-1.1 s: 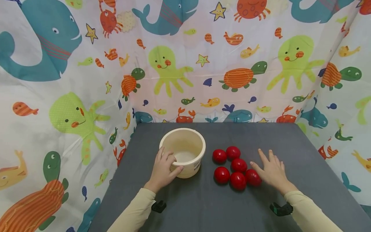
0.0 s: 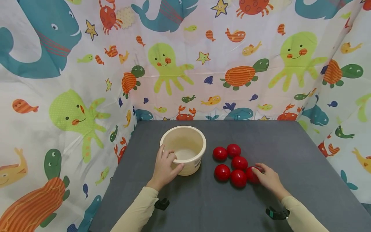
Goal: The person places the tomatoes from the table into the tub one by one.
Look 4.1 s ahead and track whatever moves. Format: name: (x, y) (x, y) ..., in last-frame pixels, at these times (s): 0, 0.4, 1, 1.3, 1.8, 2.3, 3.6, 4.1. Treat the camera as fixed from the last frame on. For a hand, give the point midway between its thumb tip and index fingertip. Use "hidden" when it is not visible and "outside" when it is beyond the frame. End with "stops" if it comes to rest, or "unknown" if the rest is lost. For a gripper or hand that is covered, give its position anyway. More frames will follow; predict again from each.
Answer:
red tomato: (253, 175) (254, 175) (254, 175) (255, 170) (248, 138) (213, 129) (181, 144) (181, 146)
right hand: (254, 165) (254, 167) (254, 167) (256, 161) (249, 131) (213, 122) (180, 138) (179, 141)

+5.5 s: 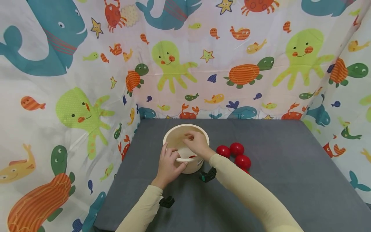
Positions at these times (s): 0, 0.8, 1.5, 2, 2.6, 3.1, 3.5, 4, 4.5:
red tomato: (243, 162) (243, 162) (243, 162) (243, 162) (241, 163) (241, 163) (245, 163) (253, 156) (253, 133)
right hand: (185, 136) (249, 131) (259, 146) (251, 153) (242, 155) (242, 156) (245, 155) (254, 148) (254, 125)

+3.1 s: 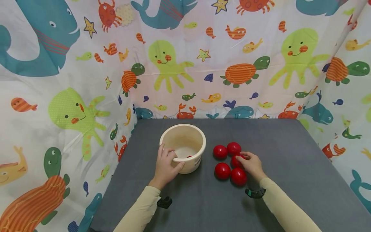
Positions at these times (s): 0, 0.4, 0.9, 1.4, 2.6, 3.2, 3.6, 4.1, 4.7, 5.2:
red tomato: (238, 161) (242, 161) (249, 154) (248, 131) (187, 127) (179, 141) (179, 143) (184, 153) stops
right hand: (239, 154) (242, 153) (250, 146) (250, 124) (188, 123) (180, 135) (179, 137) (179, 138) (181, 135) (210, 120)

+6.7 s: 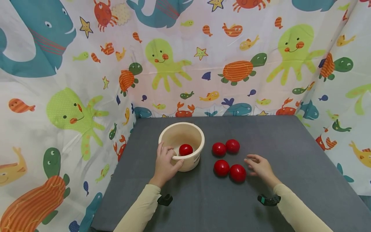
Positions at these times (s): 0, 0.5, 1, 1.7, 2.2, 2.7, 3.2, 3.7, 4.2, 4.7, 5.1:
red tomato: (238, 173) (236, 174) (236, 173) (248, 159) (244, 130) (217, 119) (192, 123) (187, 134) (186, 139) (180, 145) (180, 145)
right hand: (246, 157) (237, 163) (237, 164) (250, 149) (247, 121) (218, 112) (193, 117) (187, 129) (185, 134) stops

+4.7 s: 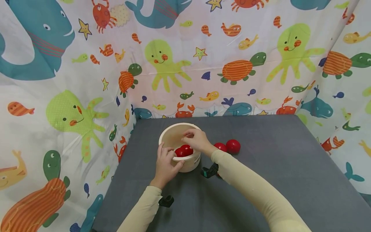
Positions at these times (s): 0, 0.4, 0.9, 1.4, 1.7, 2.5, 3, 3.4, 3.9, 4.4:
right hand: (184, 137) (184, 137) (192, 133) (225, 126) (241, 129) (245, 153) (229, 160) (222, 160) stops

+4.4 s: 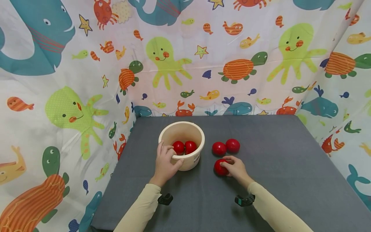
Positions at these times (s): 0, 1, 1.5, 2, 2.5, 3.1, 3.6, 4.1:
red tomato: (221, 167) (233, 130) (213, 117) (194, 123) (184, 135) hidden hidden hidden
right hand: (223, 160) (236, 123) (216, 111) (197, 116) (186, 128) (186, 132) (190, 132) (217, 125)

